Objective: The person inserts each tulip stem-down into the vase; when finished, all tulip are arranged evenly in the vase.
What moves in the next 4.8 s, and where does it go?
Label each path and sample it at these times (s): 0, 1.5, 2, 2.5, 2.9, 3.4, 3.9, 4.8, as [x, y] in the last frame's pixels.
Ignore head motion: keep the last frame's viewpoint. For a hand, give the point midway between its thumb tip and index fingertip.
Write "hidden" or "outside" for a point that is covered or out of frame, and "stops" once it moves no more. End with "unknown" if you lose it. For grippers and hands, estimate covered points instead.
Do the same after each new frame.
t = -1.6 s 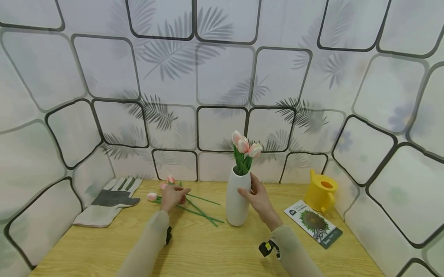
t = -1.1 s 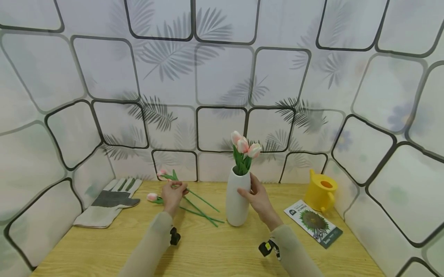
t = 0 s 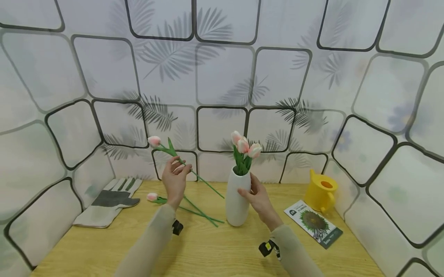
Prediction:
pink tulip with green stem: [181, 162] [190, 131] [202, 129] [217, 141] [224, 149] [234, 157] [235, 159] [235, 160]
left hand: [187, 160] [197, 131] [210, 131] [222, 142] [228, 148] [234, 160] [235, 162] [236, 164]

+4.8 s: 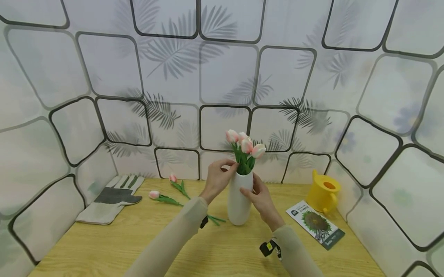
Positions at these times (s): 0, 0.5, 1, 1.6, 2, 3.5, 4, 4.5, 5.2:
pink tulip with green stem: [189, 199] [189, 199] [189, 199] [189, 199] [189, 199] [189, 199] [188, 195] [186, 191] [192, 188]
left hand: [238, 164] [232, 167] [215, 176] [196, 182] [191, 187] [185, 196] [186, 191] [185, 187] [189, 182]

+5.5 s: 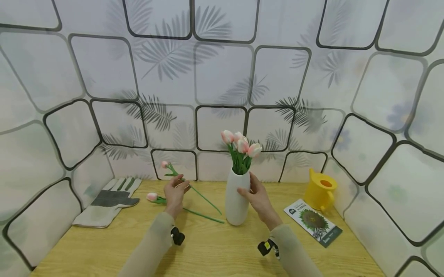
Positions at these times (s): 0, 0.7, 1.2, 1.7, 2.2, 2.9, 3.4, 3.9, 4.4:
pink tulip with green stem: [188, 184] [187, 164] [186, 152] [187, 141] [196, 135] [217, 141] [225, 151] [234, 159] [236, 162]
left hand: [187, 177] [185, 158] [183, 145] [185, 135] [199, 131] [220, 142] [226, 152] [233, 162] [233, 159]

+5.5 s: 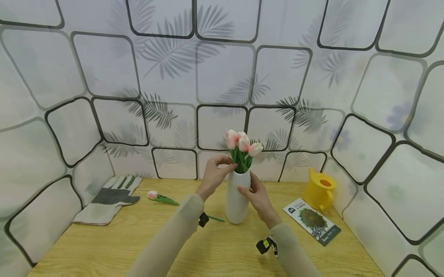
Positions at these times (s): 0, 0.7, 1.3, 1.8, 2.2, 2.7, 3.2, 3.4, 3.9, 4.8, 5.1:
pale pink tulip with green stem: [178, 204] [178, 204] [178, 204] [178, 204] [178, 204] [178, 204] [180, 208] [179, 208] [181, 203] [176, 179] [174, 172]
left hand: [236, 164] [228, 164] [207, 177] [190, 188] [181, 192] [176, 201] [175, 202] [176, 203] [177, 197] [175, 170] [175, 163]

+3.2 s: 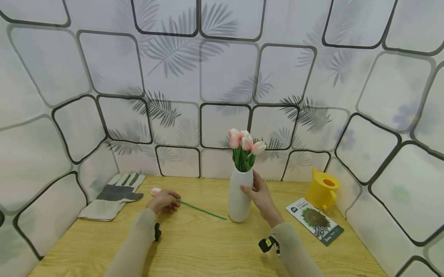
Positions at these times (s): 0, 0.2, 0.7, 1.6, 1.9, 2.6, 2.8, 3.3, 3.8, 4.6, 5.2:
pale pink tulip with green stem: [186, 204] [185, 204] [187, 199] [182, 175] [180, 168] [182, 156] [184, 153] [190, 145] [194, 134] [218, 132] [234, 148]
left hand: [178, 200] [179, 201] [180, 195] [179, 168] [178, 161] [180, 149] [183, 147] [188, 141] [196, 132] [220, 132] [235, 146]

